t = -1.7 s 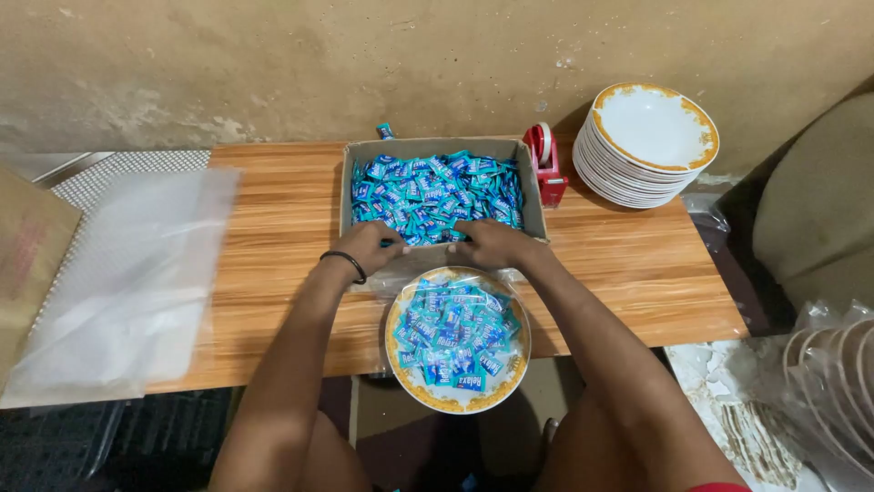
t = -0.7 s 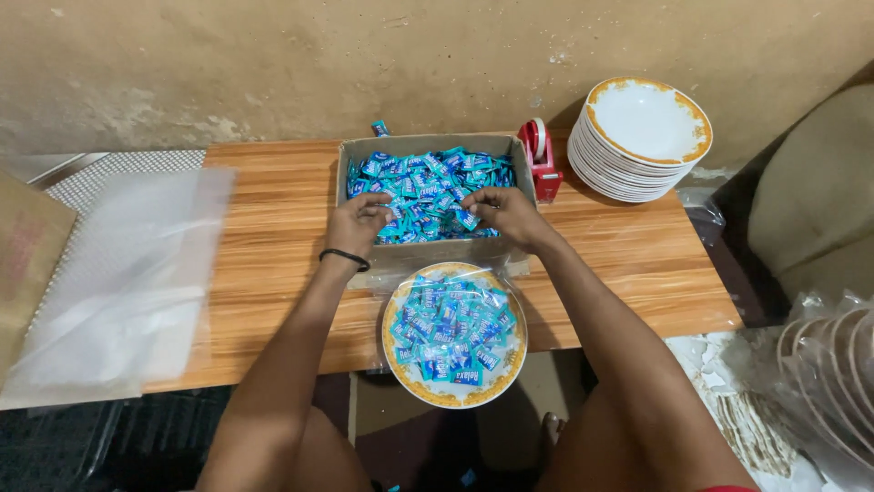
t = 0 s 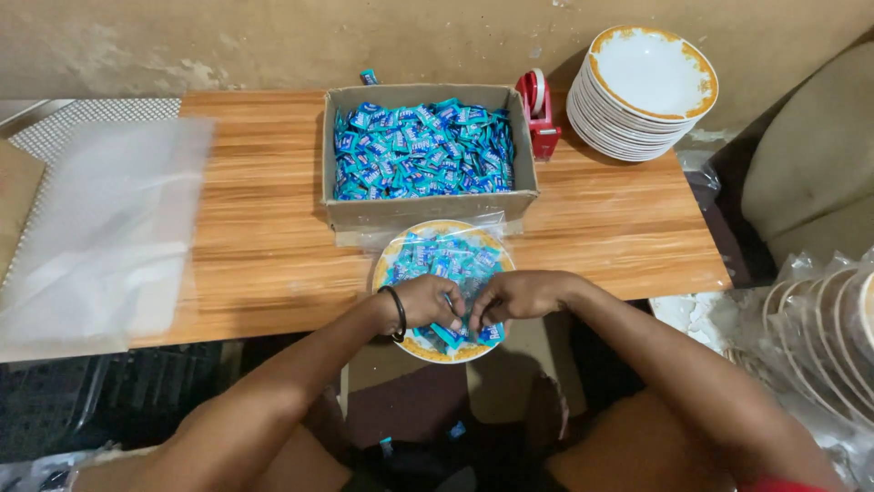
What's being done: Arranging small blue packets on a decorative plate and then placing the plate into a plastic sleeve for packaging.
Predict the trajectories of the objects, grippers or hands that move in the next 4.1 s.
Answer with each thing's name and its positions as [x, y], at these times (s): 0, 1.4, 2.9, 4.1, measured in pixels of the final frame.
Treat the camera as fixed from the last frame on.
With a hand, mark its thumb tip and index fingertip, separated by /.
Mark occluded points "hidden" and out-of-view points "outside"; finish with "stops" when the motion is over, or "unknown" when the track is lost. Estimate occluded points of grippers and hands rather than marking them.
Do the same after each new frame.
gold-rimmed plate of blue packets: [444, 291] [446, 295] [437, 247] [433, 234]
clear plastic sleeve: [444, 276] [446, 283] [436, 241] [433, 230]
cardboard box of blue packets: [427, 154] [427, 154] [424, 124] [417, 108]
left hand: [458, 330]/[460, 317] [404, 311]/[404, 297] [386, 252]/[389, 253] [373, 195]/[366, 170]
right hand: [489, 322]/[474, 329] [483, 363]/[458, 308] [461, 311]/[454, 278] [469, 186]/[462, 162]

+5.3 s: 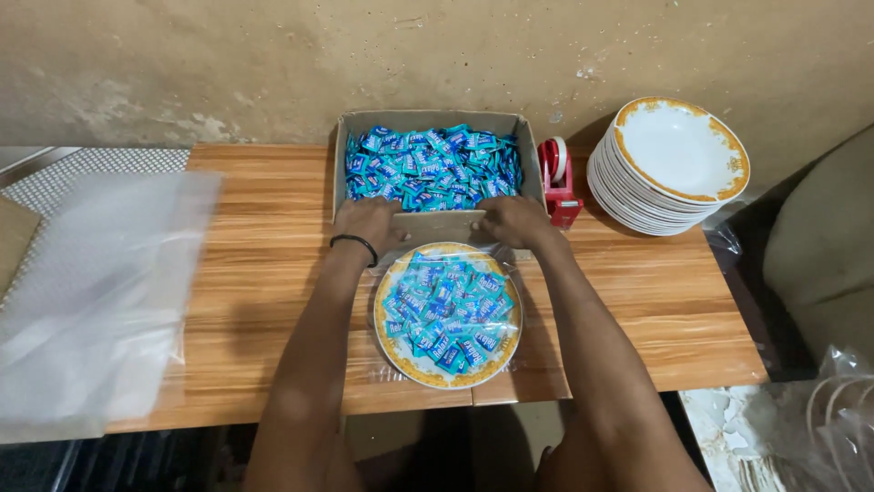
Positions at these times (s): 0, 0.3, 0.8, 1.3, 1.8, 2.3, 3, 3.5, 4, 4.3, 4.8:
handful of blue packets: hidden [384, 210] [367, 203] [360, 205] [350, 309] [393, 333] hidden hidden hidden hidden hidden
handful of blue packets: hidden [495, 210] [509, 201] [516, 202] [498, 308] [478, 353] hidden hidden hidden hidden hidden
left hand: [400, 233]/[399, 215] [385, 220]/[399, 210] [371, 209]/[381, 191] [368, 213]/[366, 187] [345, 315]/[355, 296] [386, 346]/[407, 328] [403, 375]/[429, 353] [415, 384]/[423, 338] [426, 315]/[423, 276] [411, 269]/[398, 227] [409, 245]/[388, 206]
right hand: [484, 224]/[477, 215] [487, 225]/[483, 215] [503, 206]/[499, 195] [529, 200]/[515, 187] [503, 293]/[487, 301] [494, 359]/[472, 353] [483, 401]/[466, 400] [481, 405]/[474, 381] [517, 293]/[508, 281] [518, 256]/[513, 214] [468, 235]/[493, 225]

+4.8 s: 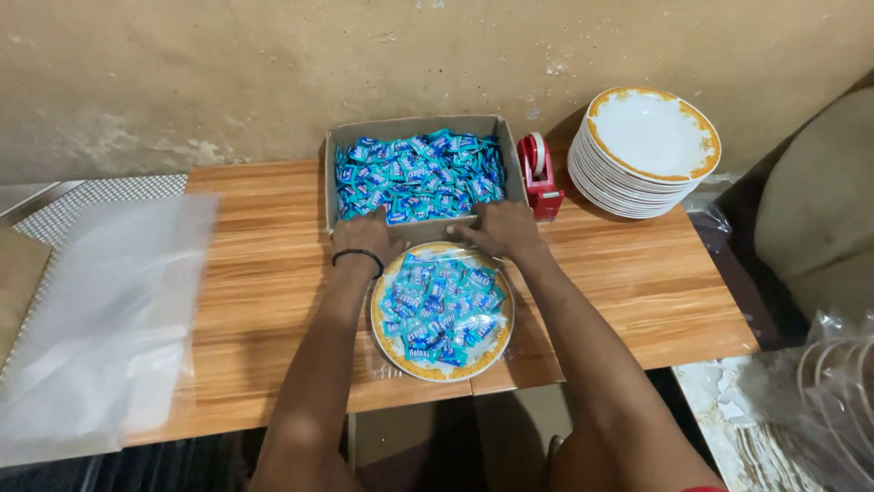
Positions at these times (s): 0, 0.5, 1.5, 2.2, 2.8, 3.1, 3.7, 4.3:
handful of blue packets: hidden hidden [384, 212] [356, 199] [354, 212] [385, 269] [433, 336] hidden
handful of blue packets: hidden hidden [484, 196] [496, 193] [507, 195] [500, 278] [459, 349] hidden
left hand: [401, 245]/[378, 210] [399, 232]/[385, 217] [388, 217]/[398, 208] [360, 190]/[361, 195] [354, 194]/[366, 206] [389, 263]/[385, 259] [416, 348]/[421, 345] [396, 326]/[399, 326]
right hand: [454, 230]/[479, 219] [454, 215]/[463, 212] [478, 200]/[472, 195] [489, 197]/[483, 180] [499, 192]/[492, 184] [496, 279]/[489, 277] [479, 362]/[443, 338] [484, 335]/[457, 322]

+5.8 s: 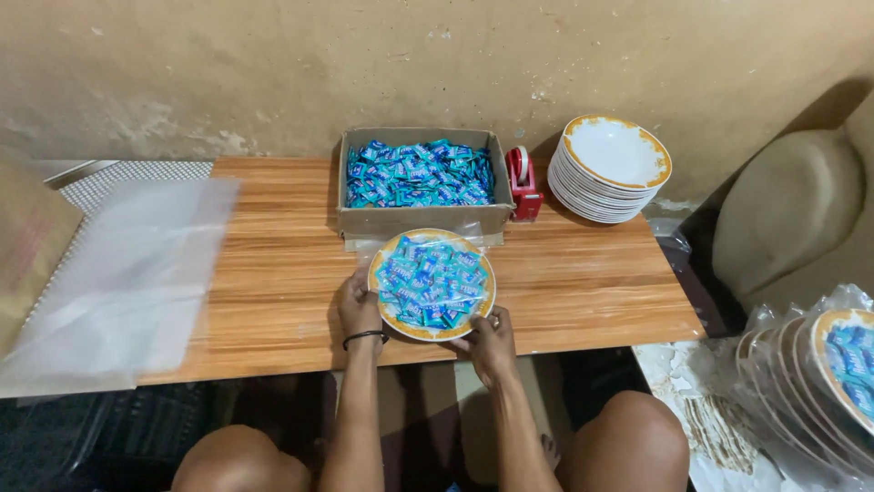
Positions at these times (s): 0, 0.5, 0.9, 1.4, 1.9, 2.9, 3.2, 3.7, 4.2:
gold-rimmed plate of blue packets: [432, 284] [449, 250] [461, 228] [458, 210] [467, 189] [446, 293] [442, 299] stops
clear plastic sleeve: [429, 277] [442, 246] [454, 227] [454, 222] [460, 242] [442, 347] [440, 353] [445, 363] [440, 346]
left hand: [375, 292]/[361, 272] [396, 267]/[391, 251] [421, 284]/[394, 252] [403, 288]/[407, 281] [386, 348]/[386, 347] [394, 329]/[392, 338] [389, 337]/[385, 343] [387, 347]/[378, 342] [386, 356]/[387, 353]
right hand: [474, 316]/[482, 308] [485, 299]/[498, 293] [484, 278]/[500, 277] [474, 260]/[491, 263] [482, 239]/[513, 209] [473, 332]/[490, 318] [478, 340]/[491, 328] outside [500, 342]/[508, 341]

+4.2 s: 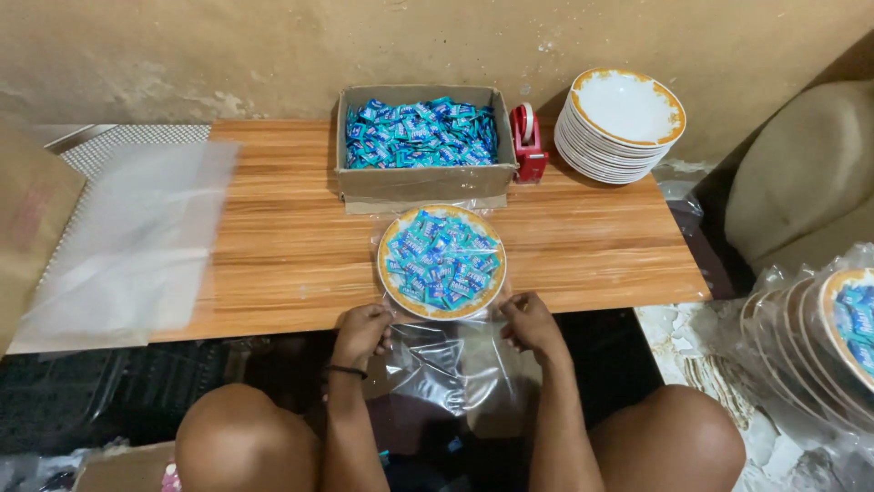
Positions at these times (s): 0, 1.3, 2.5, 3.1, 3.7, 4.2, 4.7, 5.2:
gold-rimmed plate of blue packets: [441, 262] [447, 297] outside outside outside outside hidden hidden
clear plastic sleeve: [444, 309] [448, 300] outside outside outside outside hidden hidden
empty white gold-rimmed plate: [628, 108] [628, 108] [628, 108] [628, 108] [628, 108] [628, 108] [632, 95] [648, 83]
left hand: [391, 318]/[392, 315] [422, 338]/[427, 330] [855, 286]/[835, 219] outside outside [691, 137]/[704, 110] [600, 96]/[577, 81] [599, 75]/[573, 68]
right hand: [504, 304]/[513, 304] [485, 341]/[475, 328] outside outside outside [828, 170]/[833, 157] [671, 122]/[681, 122] [700, 105]/[707, 102]

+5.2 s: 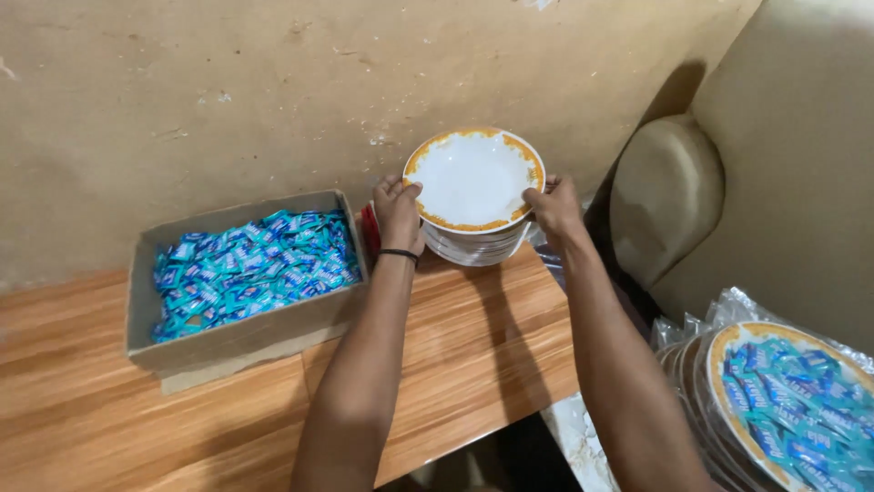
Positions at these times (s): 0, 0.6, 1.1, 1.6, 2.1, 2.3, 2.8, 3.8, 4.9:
empty white gold-rimmed plate: [474, 179] [303, 446] [313, 432] [301, 425] stops
clear plastic sleeve: hidden outside outside outside outside outside [58, 272] [224, 298] [251, 252]
left hand: [419, 182]/[395, 175] [219, 470]/[223, 434] [237, 444]/[242, 410] outside outside outside [77, 381]/[49, 409] [172, 390]/[150, 405] [218, 360]/[217, 372]
right hand: [528, 194]/[536, 186] [356, 433]/[363, 389] [356, 429]/[369, 384] outside outside outside [124, 420]/[147, 337] [304, 304]/[319, 314] [354, 320]/[351, 313]

